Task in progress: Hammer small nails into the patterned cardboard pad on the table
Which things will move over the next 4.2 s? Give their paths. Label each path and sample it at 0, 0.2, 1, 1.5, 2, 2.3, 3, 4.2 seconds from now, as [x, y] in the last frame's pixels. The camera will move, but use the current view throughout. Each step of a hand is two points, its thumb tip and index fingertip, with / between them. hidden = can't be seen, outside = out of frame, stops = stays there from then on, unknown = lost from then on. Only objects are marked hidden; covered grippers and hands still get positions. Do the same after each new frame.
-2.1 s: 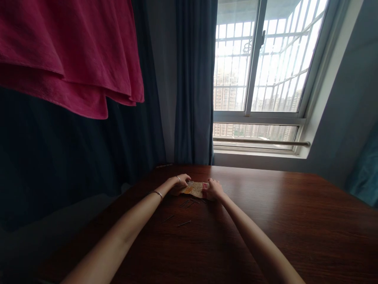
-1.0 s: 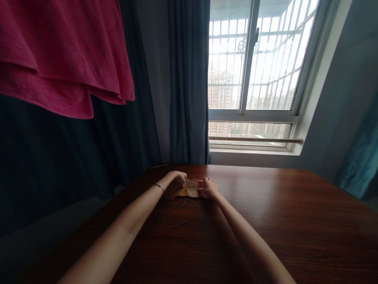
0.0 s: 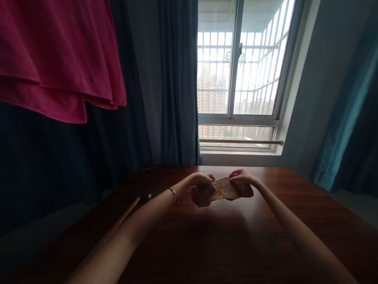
patterned cardboard pad: [222, 190] [230, 205] [230, 213] [229, 211] [230, 212] [231, 212] [231, 211] [229, 208]
left hand: [215, 191]/[216, 187] [224, 197]/[221, 198] [225, 202]/[223, 202] [225, 197]/[222, 202] [230, 200]/[224, 202] [232, 197]/[227, 201] [227, 210]/[222, 205] [222, 202]/[222, 193]
right hand: [230, 180]/[229, 179] [238, 192]/[237, 190] [240, 201]/[239, 199] [239, 201]/[238, 199] [240, 200]/[238, 198] [239, 200]/[238, 198] [240, 201]/[239, 199] [238, 199]/[237, 196]

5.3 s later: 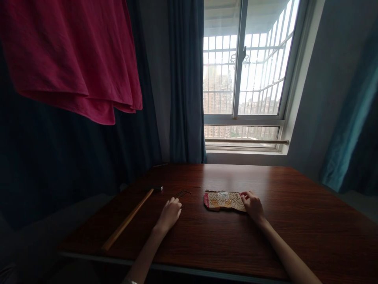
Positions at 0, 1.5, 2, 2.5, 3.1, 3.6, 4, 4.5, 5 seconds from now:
patterned cardboard pad: [226, 201] [232, 201] stops
small metal nail: [179, 207] [216, 205] [218, 204] [227, 188] [230, 187] [225, 188] stops
left hand: [179, 208]/[182, 210] [216, 211]/[216, 209] [198, 203]/[200, 204] [205, 193]/[207, 192] [210, 196]/[208, 190] [217, 193]/[220, 193] [220, 192]/[222, 192] stops
right hand: [243, 195]/[241, 197] [216, 203]/[216, 206] [220, 202]/[219, 205] [226, 189]/[224, 191] [229, 188]/[227, 190] [225, 188]/[223, 187] [224, 190]/[222, 190] [223, 189]/[222, 189] [179, 209]/[178, 204]

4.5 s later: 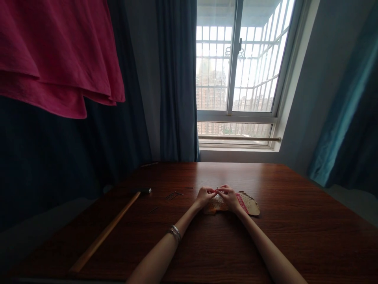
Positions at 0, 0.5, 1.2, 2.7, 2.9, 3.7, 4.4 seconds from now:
wooden-handled hammer: [115, 222] [115, 222] [115, 222] [183, 183] [213, 180] [236, 195] [230, 199]
right hand: [218, 190]/[216, 189] [168, 217]/[166, 211] [122, 228]/[129, 220] [182, 181]/[177, 172] [211, 174]/[205, 171] [227, 186]/[231, 185] [219, 192]/[223, 189]

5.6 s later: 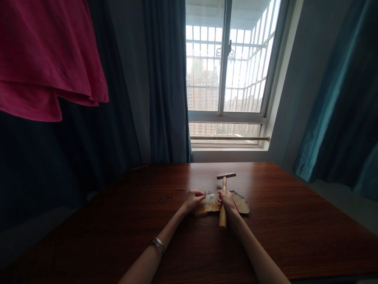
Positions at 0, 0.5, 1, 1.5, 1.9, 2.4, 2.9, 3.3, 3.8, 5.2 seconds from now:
wooden-handled hammer: [224, 200] [224, 200] [225, 199] [225, 198] [229, 207] [227, 217] stops

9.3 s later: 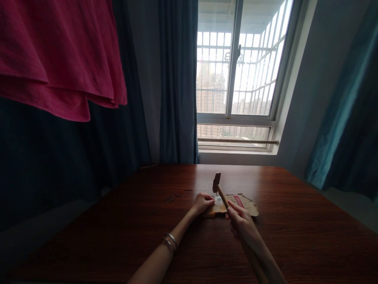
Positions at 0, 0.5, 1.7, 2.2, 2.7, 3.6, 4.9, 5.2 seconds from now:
wooden-handled hammer: [237, 222] [236, 223] [236, 224] [237, 223] [241, 222] hidden [255, 207] [255, 207]
left hand: [215, 201]/[215, 202] [215, 201]/[215, 202] [215, 201]/[215, 202] [215, 201]/[215, 202] [214, 202]/[215, 202] [214, 211]/[214, 195] [216, 217]/[211, 198] [216, 217]/[211, 197]

